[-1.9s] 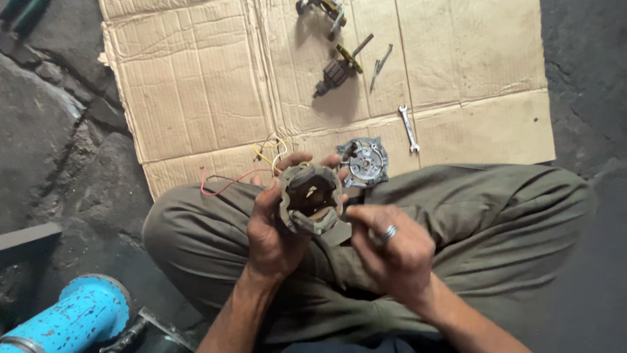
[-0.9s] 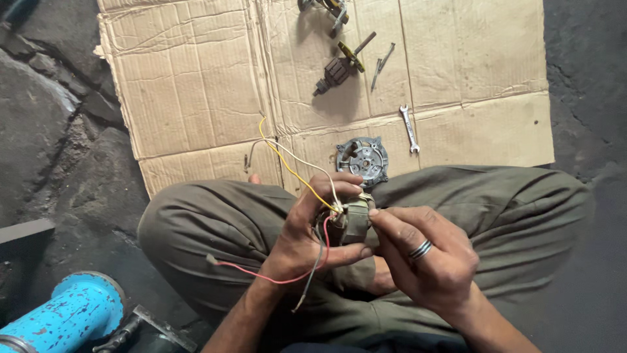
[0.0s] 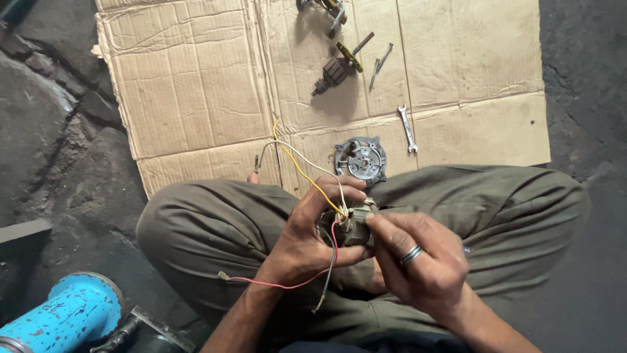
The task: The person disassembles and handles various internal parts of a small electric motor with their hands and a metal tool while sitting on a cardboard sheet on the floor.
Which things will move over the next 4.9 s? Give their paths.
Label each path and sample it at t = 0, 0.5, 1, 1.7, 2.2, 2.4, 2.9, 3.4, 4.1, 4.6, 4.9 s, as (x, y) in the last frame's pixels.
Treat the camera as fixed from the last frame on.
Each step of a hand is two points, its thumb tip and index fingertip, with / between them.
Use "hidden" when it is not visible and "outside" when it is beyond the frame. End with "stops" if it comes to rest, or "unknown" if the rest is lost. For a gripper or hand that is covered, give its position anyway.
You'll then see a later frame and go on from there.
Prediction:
motor stator with colored wires: (348, 224) (348, 221) (348, 221) (344, 207) stops
thin flat metal scraping tool: hidden hidden hidden (387, 232) (378, 218) stops
left hand: (369, 254)/(362, 200) (369, 253)/(361, 200) (369, 251)/(361, 200) (361, 229)/(352, 185) stops

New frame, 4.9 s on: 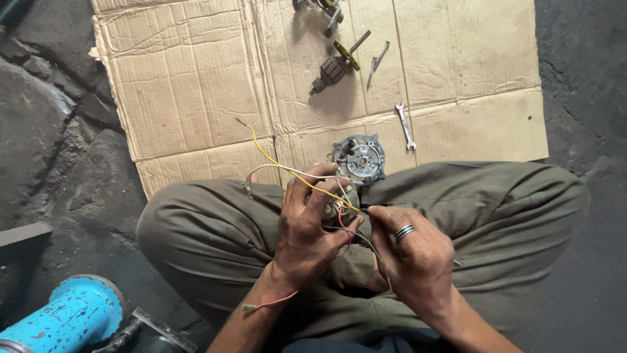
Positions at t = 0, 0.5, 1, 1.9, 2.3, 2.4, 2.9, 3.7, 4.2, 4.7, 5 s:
motor stator with colored wires: (339, 204) (313, 183) (315, 173) (318, 160) (337, 128) (341, 133) (341, 133) (326, 143) (320, 144) (327, 138) (327, 137)
thin flat metal scraping tool: (370, 213) (428, 171) (476, 161) (402, 175) (378, 148) (374, 153) (385, 149) (389, 160) (350, 159) (354, 142) (354, 140)
round silver motor end housing: (359, 159) (359, 159) (381, 137) (376, 79) stops
left hand: (356, 222)/(347, 181) (339, 184)/(310, 160) (401, 126)/(390, 121) (333, 172)/(309, 152) (351, 145)/(329, 106) (354, 147)/(334, 105) (353, 135)/(347, 110) (264, 123)/(286, 122) (287, 115)/(299, 115) (301, 105)/(311, 106) (299, 104)/(310, 105)
right hand: (375, 223)/(376, 208) (429, 156)/(427, 149) (497, 136)/(498, 130) (408, 177)/(404, 169) (377, 143)/(375, 135) (373, 143)/(370, 134) (385, 142)/(378, 137) (392, 146)/(389, 139) (352, 154)/(349, 149) (355, 145)/(353, 138) (355, 143)/(354, 135)

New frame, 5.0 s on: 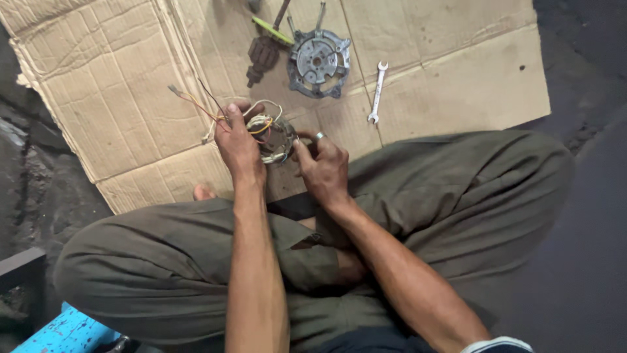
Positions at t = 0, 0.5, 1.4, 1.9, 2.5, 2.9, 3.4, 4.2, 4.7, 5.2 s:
thin flat metal scraping tool: (296, 141) (297, 147) (288, 140) (290, 143) (287, 143) (288, 143) (289, 145) (288, 151) (288, 152) (285, 156)
left hand: (230, 107)/(246, 107) (229, 106)/(245, 105) (232, 103)/(251, 105) (235, 100)/(255, 103) (236, 98)/(257, 101) stops
right hand: (297, 144)/(296, 134) (294, 148)/(296, 132) (294, 144)/(288, 134) (296, 145)/(291, 139) (292, 144)/(289, 140) (294, 145)/(290, 141) (295, 146)/(291, 141) (295, 154)/(288, 146) (293, 156)/(288, 147) (290, 157)/(284, 149)

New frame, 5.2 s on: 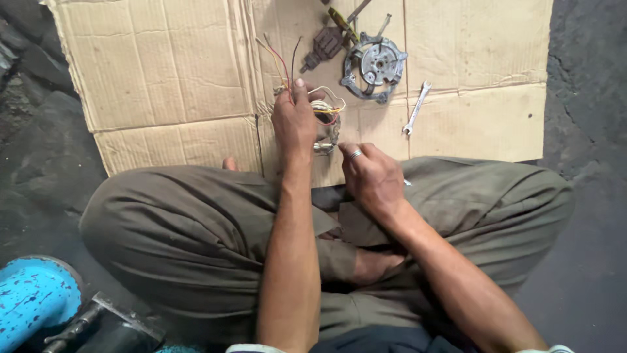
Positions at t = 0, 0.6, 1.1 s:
motor stator with colored wires: (321, 127) (323, 124) (319, 171)
left hand: (298, 80)/(311, 90) (299, 77)/(312, 86) (300, 139)/(301, 142)
right hand: (347, 150)/(343, 141) (348, 148)/(344, 138) (365, 157)/(362, 147)

